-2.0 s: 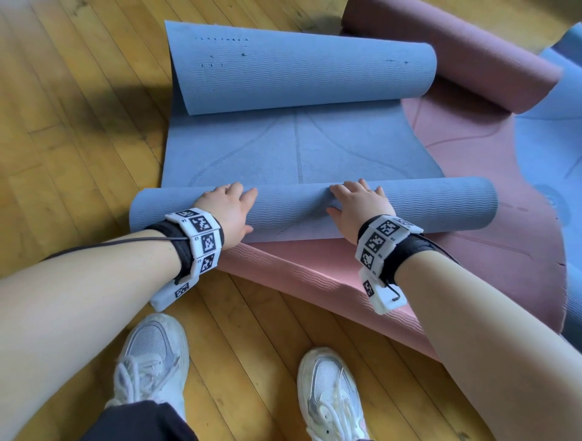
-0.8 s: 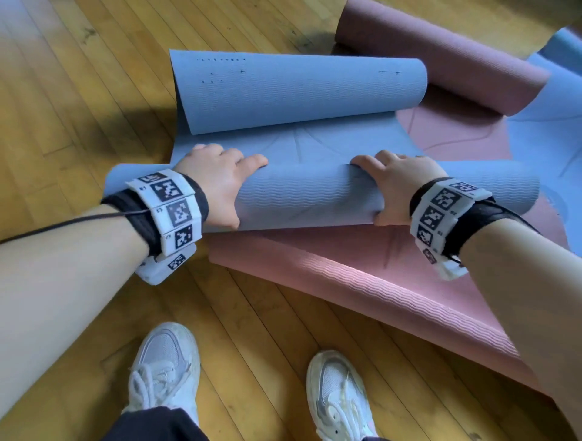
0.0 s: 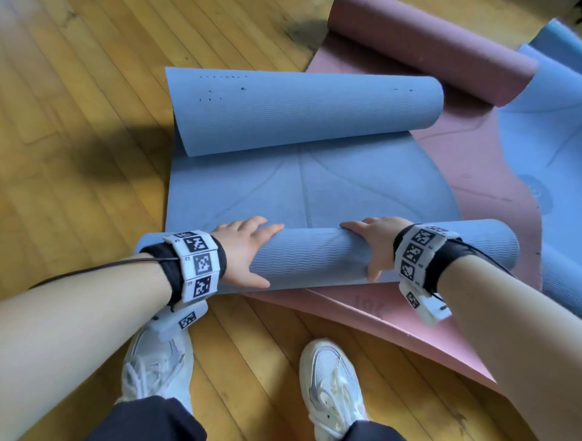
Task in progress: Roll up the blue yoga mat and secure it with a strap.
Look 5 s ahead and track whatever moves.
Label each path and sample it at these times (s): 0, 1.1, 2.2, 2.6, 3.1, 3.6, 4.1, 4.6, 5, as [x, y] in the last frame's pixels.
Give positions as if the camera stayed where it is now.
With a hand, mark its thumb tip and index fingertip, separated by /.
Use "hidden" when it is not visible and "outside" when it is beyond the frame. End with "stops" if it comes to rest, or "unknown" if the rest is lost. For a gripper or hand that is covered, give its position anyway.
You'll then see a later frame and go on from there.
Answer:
blue yoga mat: [311, 211] [318, 203] [309, 198] [311, 193] [310, 187] [284, 226] [279, 223] [280, 218] [280, 210]
left hand: [271, 283]/[279, 222] [264, 274]/[274, 214] [276, 250]/[275, 193] [281, 244]/[281, 189] [268, 235]/[280, 174] [232, 286]/[249, 216] [252, 273]/[249, 210] [256, 247]/[272, 210] [263, 257]/[267, 195]
right hand: [369, 280]/[340, 226] [361, 243]/[360, 206] [360, 233]/[363, 192] [358, 236]/[357, 185] [371, 226]/[356, 169] [348, 274]/[329, 220] [345, 265]/[326, 205] [342, 240]/[336, 202] [347, 223]/[344, 195]

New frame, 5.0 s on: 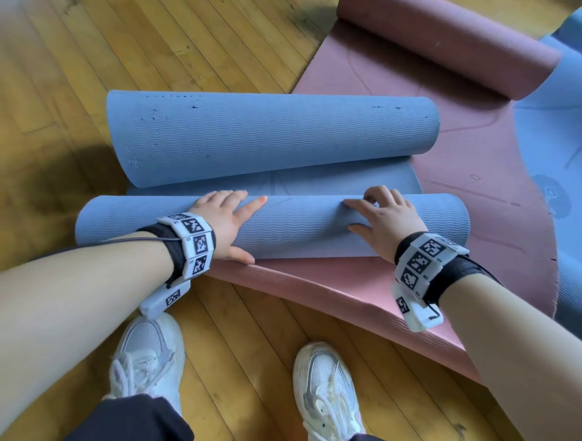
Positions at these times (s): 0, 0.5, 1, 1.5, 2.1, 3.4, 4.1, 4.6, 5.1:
blue yoga mat: [277, 207] [284, 201] [281, 194] [263, 231] [261, 228] [248, 225] [249, 215] [254, 208] [255, 205]
left hand: [258, 256]/[264, 191] [263, 231]/[275, 185] [252, 235]/[278, 169] [223, 285]/[247, 217] [259, 238]/[241, 200] [238, 272]/[248, 203] [236, 237]/[232, 182] [237, 220]/[233, 175] [235, 212]/[237, 176]
right hand: [347, 222]/[345, 193] [355, 228]/[348, 186] [365, 234]/[349, 169] [348, 278]/[329, 216] [347, 268]/[335, 216] [335, 196]/[321, 197] [315, 222]/[321, 187] [317, 240]/[323, 180] [319, 239]/[323, 180]

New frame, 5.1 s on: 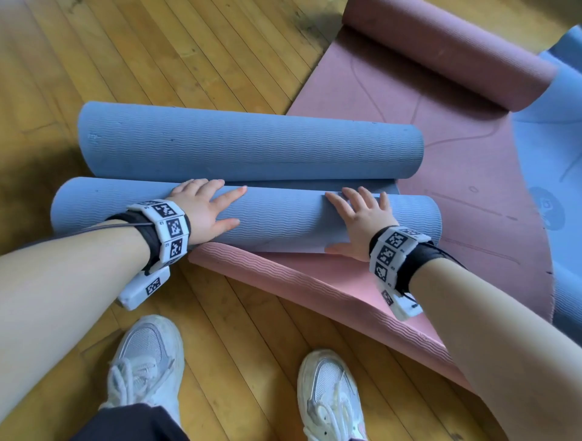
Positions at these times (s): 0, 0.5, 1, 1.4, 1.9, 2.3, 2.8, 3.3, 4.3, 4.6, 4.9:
blue yoga mat: [259, 211] [256, 200] [232, 252] [229, 244] [227, 231] [227, 224] [227, 215] [228, 206] [227, 228] [226, 221] [226, 214]
left hand: [239, 217]/[242, 181] [223, 239]/[227, 170] [221, 260]/[210, 224] [214, 227]/[199, 195] [200, 204]/[184, 177] [198, 209]/[184, 181] [201, 190]/[185, 168] [206, 192]/[199, 171] [213, 244]/[198, 199] [206, 200]/[194, 175] [202, 201]/[190, 174]
right hand: [323, 246]/[327, 188] [337, 241]/[326, 174] [298, 273]/[301, 230] [294, 224]/[307, 199] [288, 210]/[299, 184] [286, 200]/[299, 181] [288, 197]/[300, 173] [287, 183]/[300, 165] [285, 245]/[295, 202] [299, 197]/[302, 179] [304, 188]/[305, 166]

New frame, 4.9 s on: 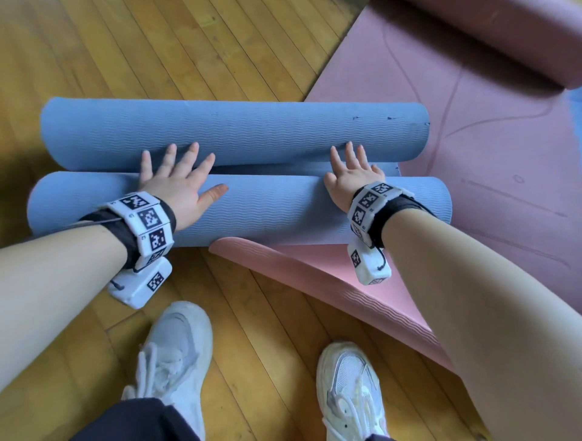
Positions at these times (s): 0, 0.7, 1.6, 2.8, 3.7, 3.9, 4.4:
blue yoga mat: [247, 197] [247, 186] [252, 171] [248, 182] [240, 189] [240, 185] [240, 178]
left hand: [224, 183]/[211, 154] [226, 158]/[208, 130] [242, 153]/[228, 123] [229, 224]/[241, 150] [225, 165]/[205, 130] [227, 155]/[206, 124] [221, 159]/[200, 125]
right hand: [331, 172]/[332, 147] [332, 161]/[329, 145] [327, 145]/[327, 130] [325, 221]/[316, 154] [306, 163]/[319, 137] [306, 159]/[319, 138] [307, 149]/[326, 123]

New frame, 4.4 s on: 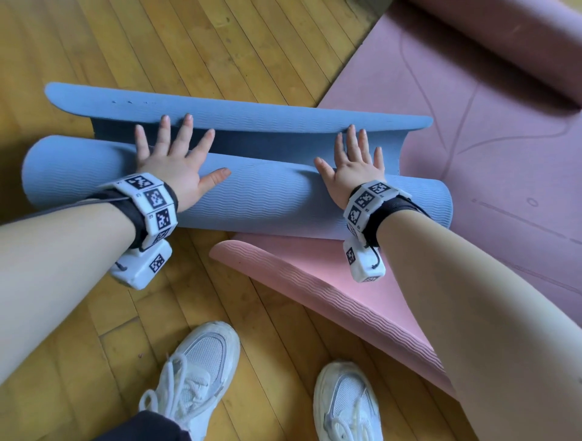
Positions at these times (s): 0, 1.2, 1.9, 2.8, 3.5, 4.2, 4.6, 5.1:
blue yoga mat: [247, 186] [251, 167] [251, 156] [257, 174] [258, 156] [262, 162] [267, 190] [251, 158]
left hand: [229, 167]/[209, 130] [246, 174]/[235, 124] [228, 192]/[237, 118] [220, 199]/[248, 141] [253, 196]/[242, 125] [230, 190]/[250, 119] [242, 200]/[273, 153] [333, 213]/[337, 138]
right hand: [317, 161]/[338, 134] [314, 165]/[333, 132] [338, 199]/[333, 134] [339, 217]/[339, 155] [321, 207]/[353, 139] [358, 209]/[352, 138] [360, 244]/[358, 172] [426, 226]/[477, 207]

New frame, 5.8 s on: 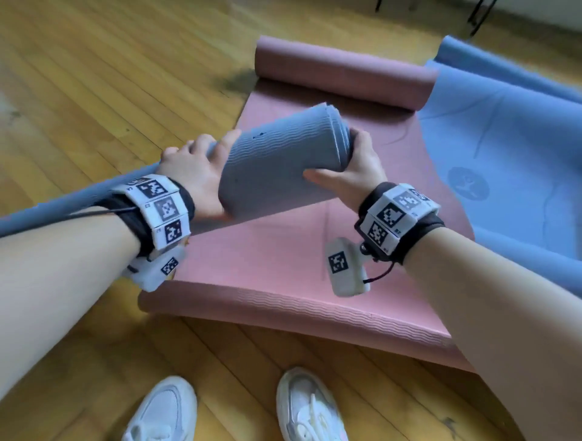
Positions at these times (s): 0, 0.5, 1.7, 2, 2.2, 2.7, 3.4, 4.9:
blue yoga mat: [227, 182] hidden outside outside [509, 113] outside outside hidden

